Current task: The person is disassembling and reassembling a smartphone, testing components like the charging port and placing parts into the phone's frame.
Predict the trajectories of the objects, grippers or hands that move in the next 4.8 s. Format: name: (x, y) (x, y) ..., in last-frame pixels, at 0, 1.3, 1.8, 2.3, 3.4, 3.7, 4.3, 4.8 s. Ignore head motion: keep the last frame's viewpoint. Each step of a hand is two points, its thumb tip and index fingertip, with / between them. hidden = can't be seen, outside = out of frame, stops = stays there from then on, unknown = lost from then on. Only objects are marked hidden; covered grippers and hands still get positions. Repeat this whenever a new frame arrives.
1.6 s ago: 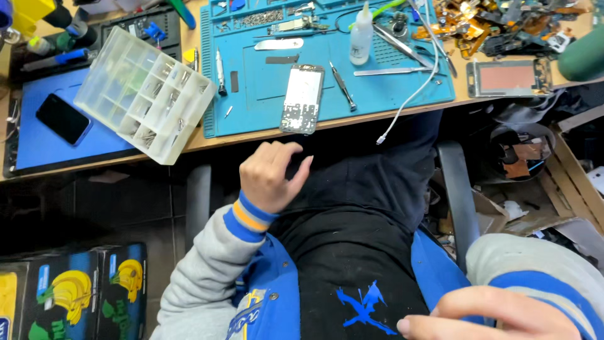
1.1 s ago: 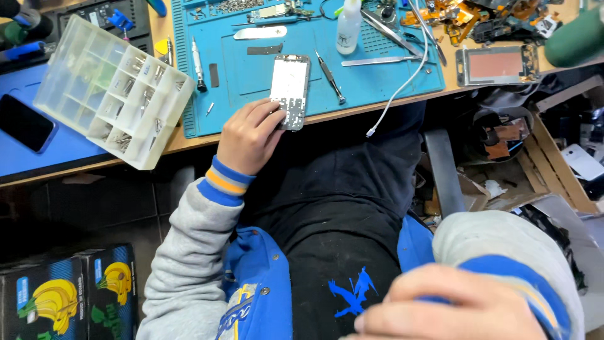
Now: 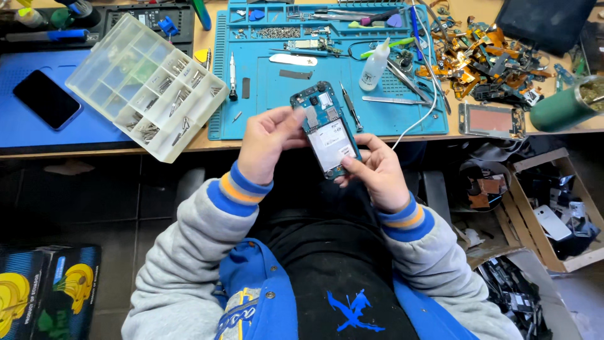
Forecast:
smartphone chassis with white label: (326, 130) (332, 171) (329, 167) (327, 166) (342, 186) (349, 192) (352, 194) (354, 199)
blue phone circuit board: (318, 109) (327, 144) (325, 141) (322, 139) (341, 161) (346, 168) (350, 170) (355, 177)
left hand: (306, 110)/(310, 113) (329, 175)/(331, 152) (327, 171)/(328, 149) (325, 170)/(325, 146) (339, 191)/(342, 163) (342, 199)/(346, 168) (344, 202)/(349, 172) (345, 206)/(353, 179)
right hand: (345, 159)/(346, 142) (353, 217)/(352, 219) (343, 216)/(343, 218) (343, 219)/(345, 221) (367, 212)/(368, 202) (365, 199)/(374, 180) (365, 198)/(378, 177) (363, 202)/(395, 152)

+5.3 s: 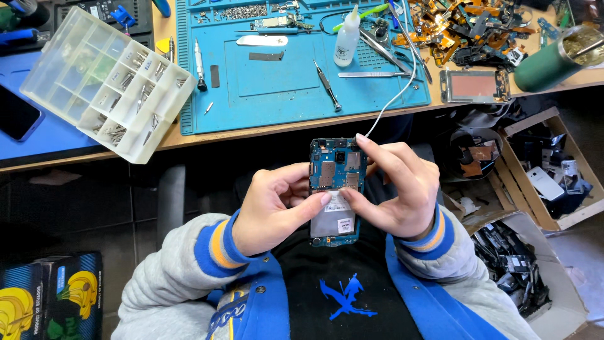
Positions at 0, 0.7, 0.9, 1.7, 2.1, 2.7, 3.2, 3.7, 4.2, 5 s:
smartphone chassis with white label: (337, 192) (335, 191) (333, 190) (338, 206) (337, 207) (335, 208) (333, 209) (334, 204) (340, 184) (341, 186)
blue phone circuit board: (338, 166) (335, 165) (332, 162) (346, 183) (344, 184) (343, 185) (341, 186) (343, 184) (345, 181) (347, 181)
left hand: (332, 197)/(338, 169) (328, 196)/(335, 170) (325, 194)/(332, 169) (332, 210)/(345, 185) (333, 209)/(345, 183) (327, 207)/(341, 187) (327, 208)/(341, 191) (325, 204)/(339, 182) (324, 202)/(334, 179) (321, 201)/(336, 180)
right hand: (343, 187)/(359, 138) (342, 194)/(365, 130) (343, 198)/(363, 129) (338, 200)/(346, 157) (337, 199)/(345, 161) (332, 203)/(345, 162) (329, 206)/(343, 161) (329, 204)/(346, 158) (327, 197)/(352, 161) (332, 194)/(357, 169)

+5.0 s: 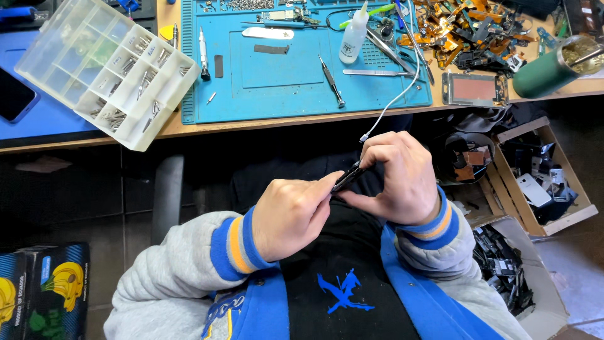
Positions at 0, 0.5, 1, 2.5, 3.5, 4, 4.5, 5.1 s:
smartphone chassis with white label: (345, 179) (343, 180) (347, 174) (339, 169) (341, 176) (341, 174) (338, 161) (338, 162)
blue phone circuit board: (352, 175) (353, 175) (360, 167) (351, 158) (354, 158) (352, 155) (348, 148) (347, 150)
left hand: (325, 194)/(341, 174) (325, 193)/(346, 164) (326, 175)/(348, 164) (318, 171)/(333, 157) (324, 172)/(326, 145) (320, 171)/(319, 143) (314, 165)/(320, 148) (312, 164)/(321, 148)
right hand: (336, 187)/(363, 163) (337, 189)/(365, 161) (340, 179)/(378, 150) (373, 158)/(392, 150) (381, 173)/(388, 150) (381, 165)/(392, 158) (365, 158)/(385, 145) (371, 157)/(388, 144)

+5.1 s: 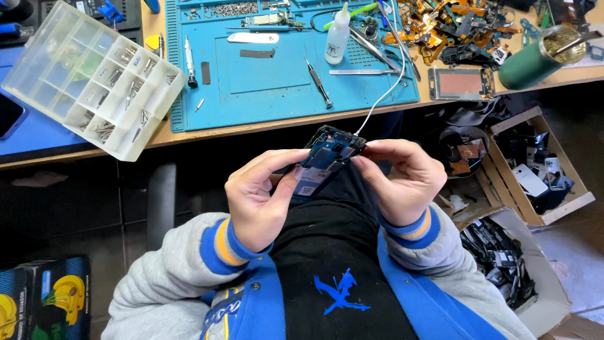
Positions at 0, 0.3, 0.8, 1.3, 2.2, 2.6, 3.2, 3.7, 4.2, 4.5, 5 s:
smartphone chassis with white label: (324, 162) (326, 167) (326, 169) (333, 159) (331, 149) (320, 161) (321, 169) (327, 171) (337, 183) (333, 188) (341, 190)
blue phone circuit board: (332, 150) (335, 153) (339, 159) hidden hidden (330, 158) (333, 152) (338, 151) (345, 166) (338, 168) (336, 167)
left hand: (298, 166)/(306, 150) (302, 171)/(307, 148) (310, 174)/(320, 163) (302, 168)/(320, 168) (297, 158)/(325, 158) (301, 163)/(321, 147) (307, 160)/(312, 138) (312, 165)/(310, 137) (315, 174)/(318, 157) (324, 177)/(314, 165) (335, 194)/(315, 169)
right hand: (357, 156)/(373, 143) (364, 153)/(376, 150) (351, 167)/(365, 150) (351, 166)/(357, 153) (354, 151)/(352, 143) (335, 160)/(356, 149) (361, 147)/(356, 130) (357, 206)/(359, 112) (355, 207)/(335, 121) (352, 208)/(332, 122) (360, 197)/(327, 132)

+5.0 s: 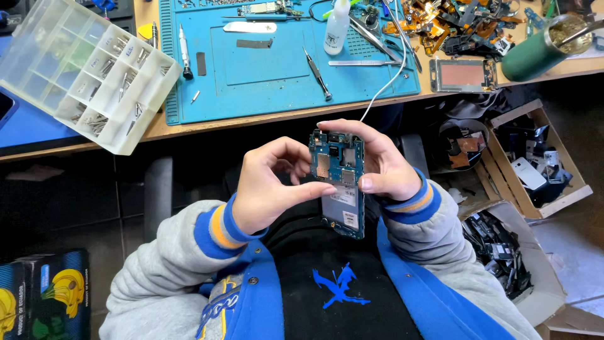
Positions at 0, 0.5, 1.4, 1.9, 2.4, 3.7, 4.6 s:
smartphone chassis with white label: (340, 184) (343, 185) (345, 187) (344, 187) (340, 190) (330, 184) (326, 208)
blue phone circuit board: (335, 161) (335, 160) (329, 165) (325, 163) (319, 166) (293, 144) hidden
left hand: (334, 188)/(314, 162) (331, 177)/(321, 126) (329, 186)/(309, 137) (326, 184)/(311, 129) (333, 184)/(313, 126) (325, 188)/(345, 177) (318, 202)/(332, 199)
right hand: (359, 191)/(326, 125) (369, 212)/(324, 128) (369, 208)/(326, 125) (369, 203)/(324, 128) (361, 201)/(317, 137) (345, 180)/(324, 131) (327, 186)/(321, 167)

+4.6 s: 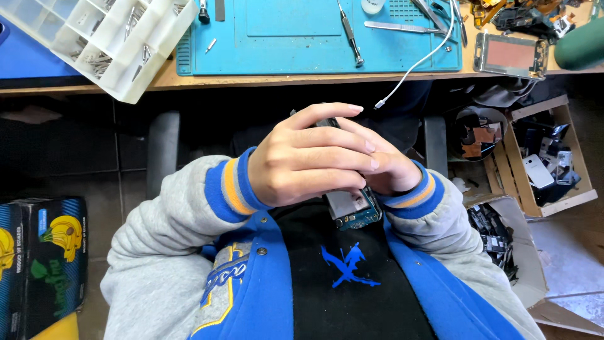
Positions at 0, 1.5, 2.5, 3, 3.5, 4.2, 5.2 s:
smartphone chassis with white label: (347, 189) (331, 86) (532, 67) (567, 140) (546, 189) hidden hidden
blue phone circuit board: hidden (255, 86) (355, 153) (433, 180) (483, 185) (558, 214) (490, 202)
left hand: (353, 185)/(365, 181) (265, 51)/(258, 55) (351, 139)/(342, 139) (426, 178)/(424, 172) (479, 180)/(484, 173) (558, 210)/(561, 206) (497, 188)/(492, 182)
right hand: (353, 166)/(346, 143) (340, 97)/(330, 50) (506, 105)/(512, 81) (545, 160)/(549, 145) (532, 198)/(537, 189) (528, 259)/(517, 257) (491, 220)/(492, 213)

